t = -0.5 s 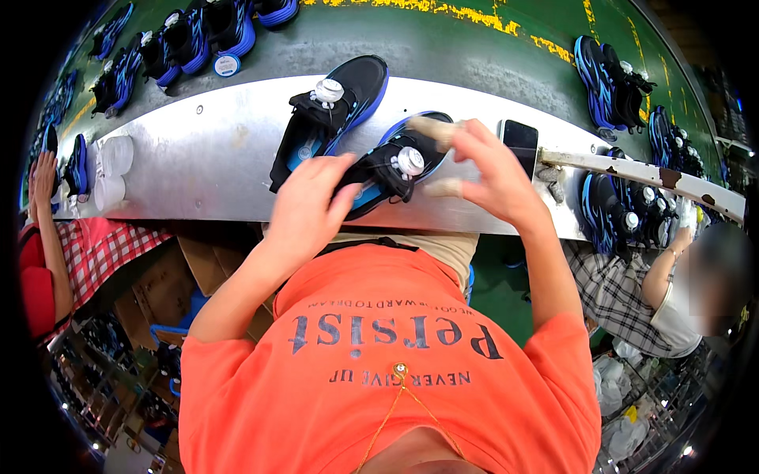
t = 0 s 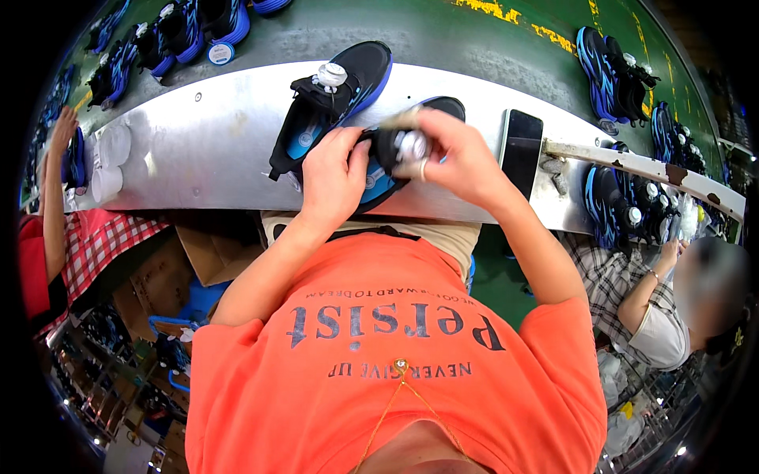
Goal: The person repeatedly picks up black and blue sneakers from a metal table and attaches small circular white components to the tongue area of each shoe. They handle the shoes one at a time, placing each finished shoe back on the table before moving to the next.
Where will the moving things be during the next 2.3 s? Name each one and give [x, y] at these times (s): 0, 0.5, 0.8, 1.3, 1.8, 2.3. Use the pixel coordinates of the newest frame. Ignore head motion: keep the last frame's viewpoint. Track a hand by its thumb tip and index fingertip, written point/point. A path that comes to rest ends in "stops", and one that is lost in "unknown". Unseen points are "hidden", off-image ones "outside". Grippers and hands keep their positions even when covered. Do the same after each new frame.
black and blue sneaker: [397, 156] [389, 161] [389, 162] [367, 191] stops
black and blue sneaker: [330, 102] [330, 102] [330, 102] [330, 102] [331, 132] [347, 142]
left hand: [364, 144]/[364, 134] [382, 189]/[379, 197] [384, 189]/[384, 198] [336, 199]/[348, 186] [304, 115]/[303, 113] [327, 147]/[322, 161]
right hand: [404, 175]/[390, 134] [410, 178]/[396, 151] [403, 184]/[394, 148] [405, 154]/[394, 117] [360, 132]/[325, 102] [364, 151]/[337, 116]

